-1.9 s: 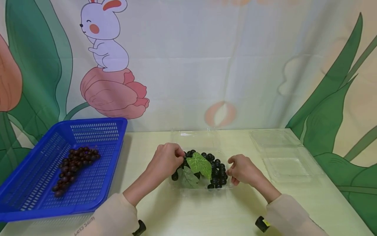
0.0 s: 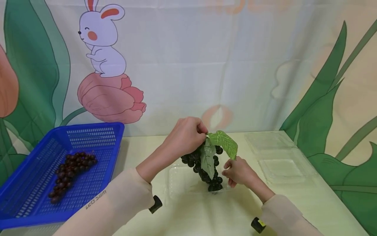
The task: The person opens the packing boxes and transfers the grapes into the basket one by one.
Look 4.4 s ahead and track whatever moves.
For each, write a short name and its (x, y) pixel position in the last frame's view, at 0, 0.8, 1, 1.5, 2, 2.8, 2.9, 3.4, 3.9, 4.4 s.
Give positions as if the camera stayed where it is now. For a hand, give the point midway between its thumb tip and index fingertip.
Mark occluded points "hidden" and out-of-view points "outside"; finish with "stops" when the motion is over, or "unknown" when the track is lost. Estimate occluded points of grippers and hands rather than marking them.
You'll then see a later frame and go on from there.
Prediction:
black grape bunch with green leaves: (206, 160) (208, 154) (208, 153) (207, 148) (206, 145) (196, 135) (194, 134) (182, 131) (168, 127) (154, 122)
left hand: (198, 133) (203, 124) (203, 122) (202, 117) (200, 112) (189, 102) (187, 101) (173, 96) (157, 93) (144, 91)

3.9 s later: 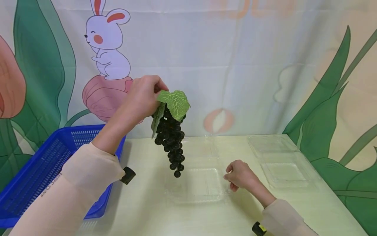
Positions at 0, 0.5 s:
black grape bunch with green leaves: (171, 130) (157, 125)
left hand: (160, 96) (148, 93)

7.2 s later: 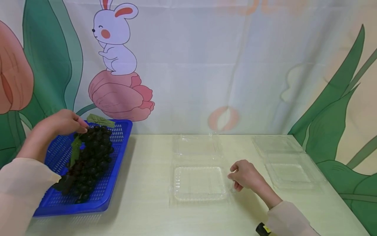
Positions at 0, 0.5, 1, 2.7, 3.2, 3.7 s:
black grape bunch with green leaves: hidden hidden (97, 159) hidden hidden (103, 155)

